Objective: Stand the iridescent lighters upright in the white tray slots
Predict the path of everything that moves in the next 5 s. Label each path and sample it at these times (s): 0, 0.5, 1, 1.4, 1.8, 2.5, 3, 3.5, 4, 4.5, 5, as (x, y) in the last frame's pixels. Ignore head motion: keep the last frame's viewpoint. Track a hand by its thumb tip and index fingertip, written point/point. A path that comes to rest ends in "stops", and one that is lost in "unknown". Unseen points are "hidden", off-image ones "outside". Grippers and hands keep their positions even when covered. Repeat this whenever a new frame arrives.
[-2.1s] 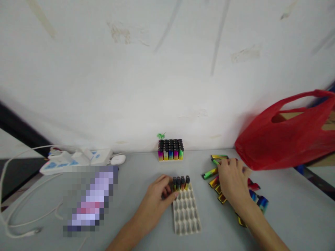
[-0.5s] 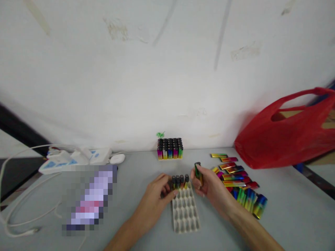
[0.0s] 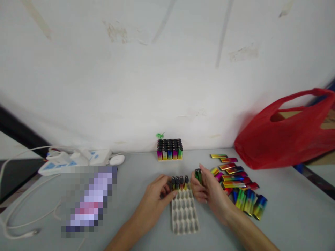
green-gold iridescent lighter: (199, 176) (200, 178) (198, 179) (198, 178) (199, 178) (200, 178) (199, 175) (194, 176) (190, 178) (190, 180) (190, 182)
right hand: (196, 164)/(198, 184) (194, 172)/(201, 186) (194, 165)/(195, 188) (195, 166)/(197, 186) (194, 168)/(200, 186) (194, 170)/(201, 186) (197, 163)/(193, 180) (195, 165)/(190, 166) (187, 172)/(185, 171) (188, 173)/(186, 173) (193, 169)/(187, 177)

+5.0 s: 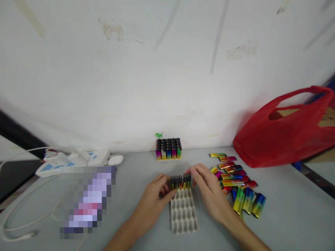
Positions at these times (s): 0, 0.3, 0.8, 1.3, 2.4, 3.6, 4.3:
magenta-gold iridescent lighter: (218, 175) (218, 175) (218, 175) (218, 175) hidden (212, 178) (199, 172)
right hand: (192, 169)/(186, 177) (192, 169)/(185, 178) (191, 169)/(185, 178) (188, 175)/(183, 179) (201, 175)/(205, 166) (207, 178)/(215, 171) (196, 178)/(196, 164)

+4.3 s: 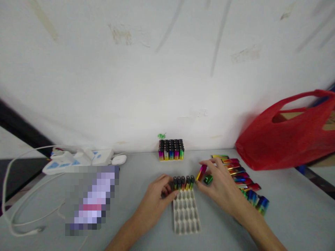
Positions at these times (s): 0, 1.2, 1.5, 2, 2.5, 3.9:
magenta-gold iridescent lighter: (202, 173) (203, 174) (207, 174) (207, 173) (203, 179) (202, 180)
right hand: (198, 178)/(199, 165) (200, 166)/(201, 155) (201, 164)/(197, 161) (204, 160)/(207, 182) (198, 170)/(206, 188) (197, 172)/(204, 188)

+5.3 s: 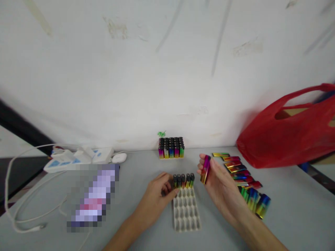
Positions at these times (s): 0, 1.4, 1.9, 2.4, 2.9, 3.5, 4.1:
magenta-gold iridescent lighter: (205, 169) (175, 190) stops
green-gold iridescent lighter: (220, 176) (220, 176) (220, 176) (216, 179) (214, 182) (203, 174) (211, 159)
left hand: (179, 190)/(172, 193) (181, 198)/(176, 191) (180, 198)/(178, 189) (182, 199)/(177, 187) (182, 199)/(176, 189) (182, 199)/(176, 189) (182, 199)/(178, 186)
right hand: (210, 158)/(201, 156) (180, 197)/(176, 188) (183, 191)/(175, 178) (197, 177)/(209, 159) (209, 179)/(215, 165) (195, 172)/(206, 179) (208, 157)/(203, 155)

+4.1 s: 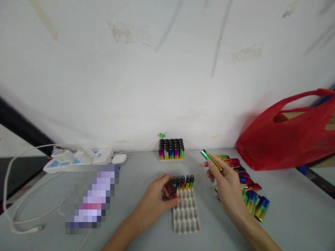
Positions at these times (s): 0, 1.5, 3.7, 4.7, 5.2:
green-gold iridescent lighter: (211, 160) (206, 176) (205, 176) (182, 191) (180, 189)
left hand: (182, 200)/(177, 187) (178, 196)/(173, 170) stops
right hand: (208, 159)/(203, 157) (204, 163)/(206, 186) (203, 163)/(200, 177) (181, 199)/(179, 189) (181, 194)/(179, 187)

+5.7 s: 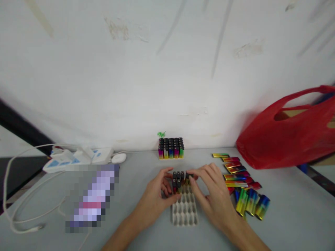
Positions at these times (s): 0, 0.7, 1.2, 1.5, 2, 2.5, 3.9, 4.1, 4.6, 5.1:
magenta-gold iridescent lighter: (231, 159) (231, 160) (221, 163) (203, 172) (204, 173) (201, 174) (205, 177) stops
right hand: (193, 179)/(187, 177) (212, 166)/(222, 155) (202, 173)/(206, 162) (204, 172)/(199, 168) (202, 174)/(202, 166) (200, 181)/(194, 163) (198, 168)/(208, 187) stops

